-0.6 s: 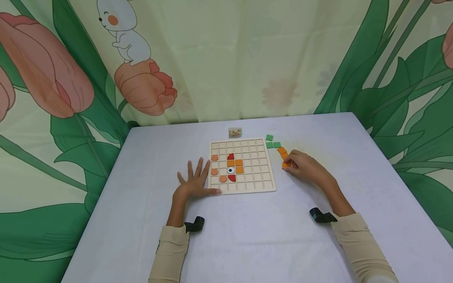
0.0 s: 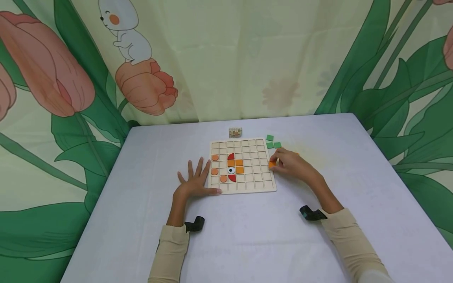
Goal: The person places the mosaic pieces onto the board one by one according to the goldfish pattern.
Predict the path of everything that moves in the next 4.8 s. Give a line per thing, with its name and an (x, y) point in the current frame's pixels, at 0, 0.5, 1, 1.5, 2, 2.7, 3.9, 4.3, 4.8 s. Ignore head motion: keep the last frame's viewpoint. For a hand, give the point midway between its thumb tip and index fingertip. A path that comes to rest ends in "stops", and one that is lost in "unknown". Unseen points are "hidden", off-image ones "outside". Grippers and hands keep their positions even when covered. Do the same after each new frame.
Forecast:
orange square tile: (272, 164) (254, 169) (242, 176) stops
right hand: (274, 167) (255, 172) (243, 179) (242, 180) (241, 179) (258, 170) (287, 158) (288, 159) (279, 158)

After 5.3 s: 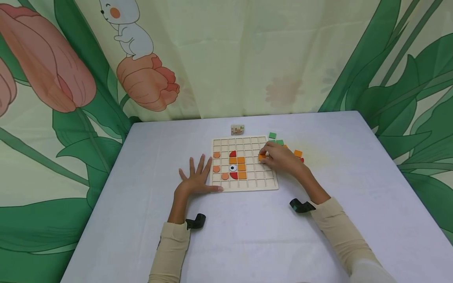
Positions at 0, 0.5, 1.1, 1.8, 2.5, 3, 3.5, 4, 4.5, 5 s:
orange square tile: (262, 157) (251, 160) stops
right hand: (263, 159) (252, 162) (250, 161) (253, 161) (271, 154) (285, 150) (287, 149) (287, 150) (286, 152) (283, 153)

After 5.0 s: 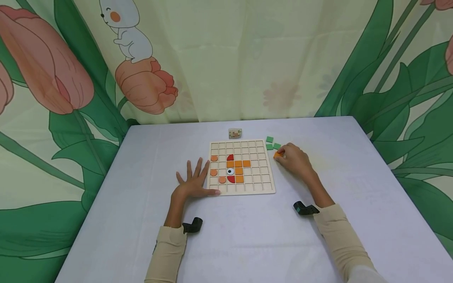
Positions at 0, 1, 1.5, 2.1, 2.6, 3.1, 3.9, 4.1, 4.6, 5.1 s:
orange square tile: (277, 155) (253, 169) (248, 171) stops
right hand: (280, 157) (255, 171) (249, 172) (249, 172) (249, 172) (255, 168) (289, 156) (294, 156) (296, 159) (292, 160)

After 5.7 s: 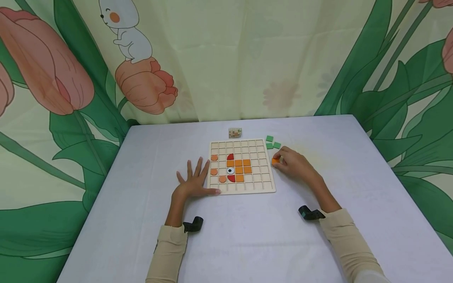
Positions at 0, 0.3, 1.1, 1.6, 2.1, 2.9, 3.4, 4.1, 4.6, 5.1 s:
orange square tile: (275, 161) (267, 167) (251, 177) stops
right hand: (277, 163) (268, 169) (252, 179) (250, 180) (250, 180) (254, 173) (264, 162) (273, 148) stops

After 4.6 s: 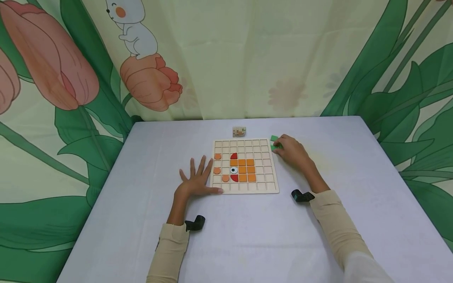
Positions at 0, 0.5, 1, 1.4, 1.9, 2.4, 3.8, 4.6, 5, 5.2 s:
green square tile: (274, 148) (274, 148) (275, 147) (268, 147) (259, 148) stops
right hand: (276, 149) (277, 150) (279, 148) (270, 149) (261, 148) (259, 149) (273, 141) (276, 142) stops

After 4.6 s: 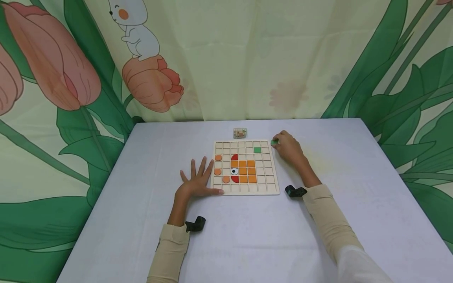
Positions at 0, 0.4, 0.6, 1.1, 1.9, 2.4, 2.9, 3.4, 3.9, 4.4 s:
green square tile: (274, 142) (274, 143) (275, 143) (270, 147) (259, 156) stops
right hand: (276, 143) (277, 143) (278, 144) (273, 148) (260, 157) (259, 157) (259, 157) (261, 155) (279, 147) (289, 149)

